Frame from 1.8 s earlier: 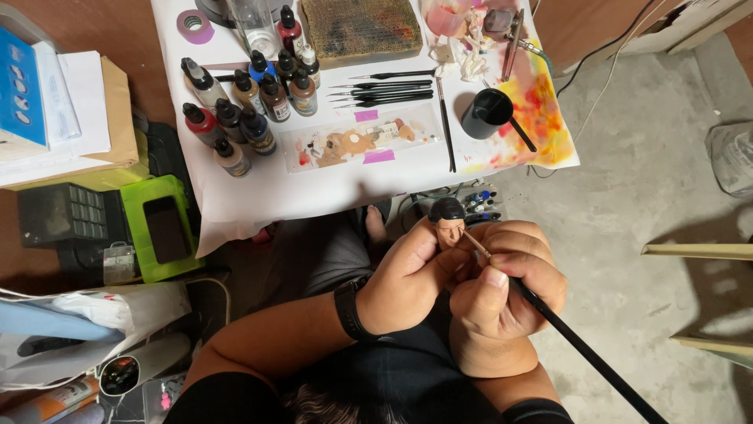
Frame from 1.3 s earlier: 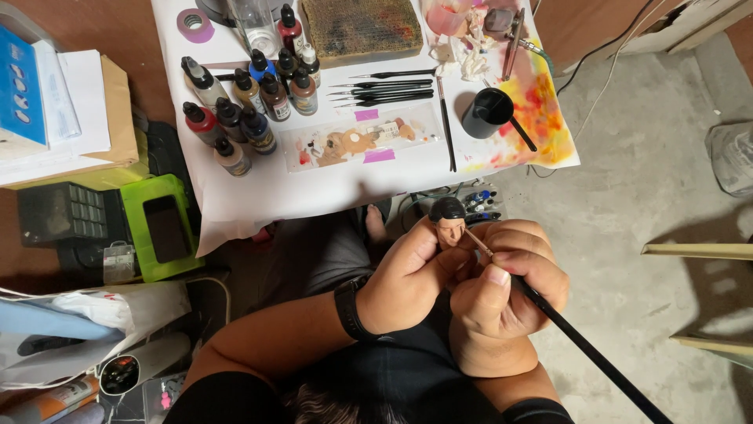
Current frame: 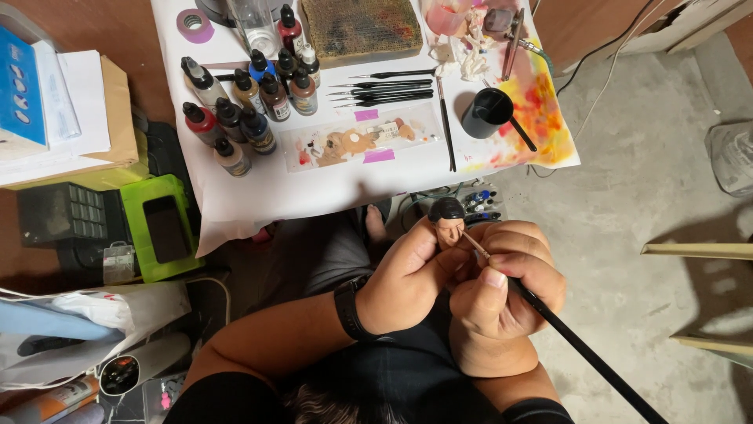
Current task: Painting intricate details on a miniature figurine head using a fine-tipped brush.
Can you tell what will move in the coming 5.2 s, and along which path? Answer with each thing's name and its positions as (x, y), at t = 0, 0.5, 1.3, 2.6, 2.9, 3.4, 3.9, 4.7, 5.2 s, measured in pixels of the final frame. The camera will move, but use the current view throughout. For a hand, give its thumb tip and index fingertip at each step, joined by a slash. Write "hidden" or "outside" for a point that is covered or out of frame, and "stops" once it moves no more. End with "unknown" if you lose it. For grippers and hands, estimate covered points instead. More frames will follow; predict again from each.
long black fine-tipped paintbrush: (562, 330) (565, 330) (568, 329) (589, 311) (581, 317) stops
right hand: (486, 270)/(487, 269) (487, 267)/(488, 266) (489, 268)/(491, 267) (517, 257)/(511, 257) (504, 261)/(502, 261) (498, 259)/(498, 258) stops

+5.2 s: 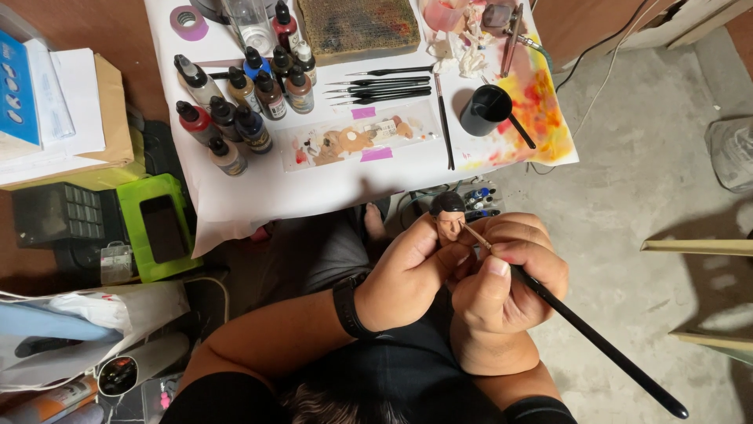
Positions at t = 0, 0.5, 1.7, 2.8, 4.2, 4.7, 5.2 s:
black-haired miniature figurine head: (449, 216) (448, 217) (446, 217) (321, 175) (342, 170) (370, 187) (381, 209)
long black fine-tipped paintbrush: (575, 320) (575, 321) (573, 319) (444, 130) (464, 213) (484, 278) (509, 318)
left hand: (462, 242)/(457, 249) (463, 242)/(457, 249) (464, 242)/(456, 249) (340, 192)/(337, 197) (356, 191)/(354, 203) (386, 215)/(388, 217) (397, 238)/(397, 242)
right hand: (493, 257)/(493, 257) (493, 258)/(493, 258) (494, 258)/(494, 258) (407, 127)/(407, 127) (412, 209)/(416, 202) (427, 248)/(428, 244) (441, 280)/(440, 274)

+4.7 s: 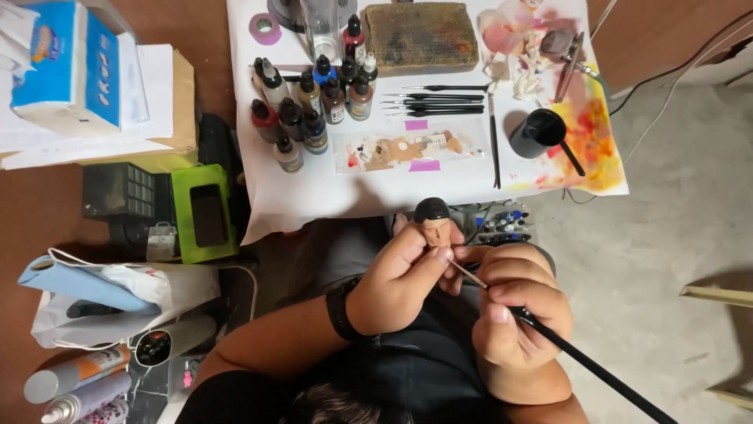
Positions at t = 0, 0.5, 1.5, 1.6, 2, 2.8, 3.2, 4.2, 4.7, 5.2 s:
black-haired miniature figurine head: (434, 221) (444, 245) (473, 274) stops
long black fine-tipped paintbrush: (562, 345) (586, 392) (623, 409) (620, 408) (609, 410) (608, 406) stops
left hand: (447, 252)/(448, 254) (457, 277)/(456, 282) (483, 308)/(470, 311) (483, 306)/(476, 316) (481, 299)/(475, 315) stops
right hand: (501, 302)/(500, 295) (513, 337)/(508, 328) (561, 350)/(557, 342) (557, 349)/(556, 341) (548, 345)/(545, 338) (545, 336)/(543, 333) (545, 335)/(541, 331) (541, 333)/(542, 330) stops

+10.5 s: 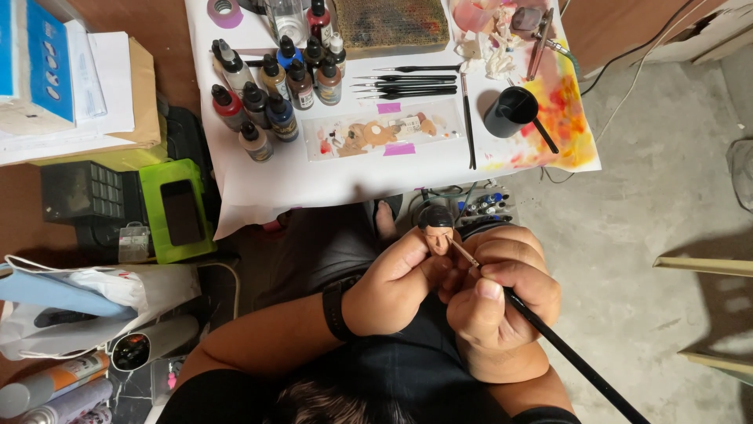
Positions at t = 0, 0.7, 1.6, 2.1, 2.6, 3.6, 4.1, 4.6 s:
long black fine-tipped paintbrush: (551, 336) (553, 336) (570, 328) (554, 335) (540, 342) (530, 339) stops
right hand: (493, 278)/(494, 277) (497, 280)/(498, 276) (522, 291)/(524, 284) (497, 288)/(508, 288) (486, 287)/(498, 294) (475, 283)/(484, 282) stops

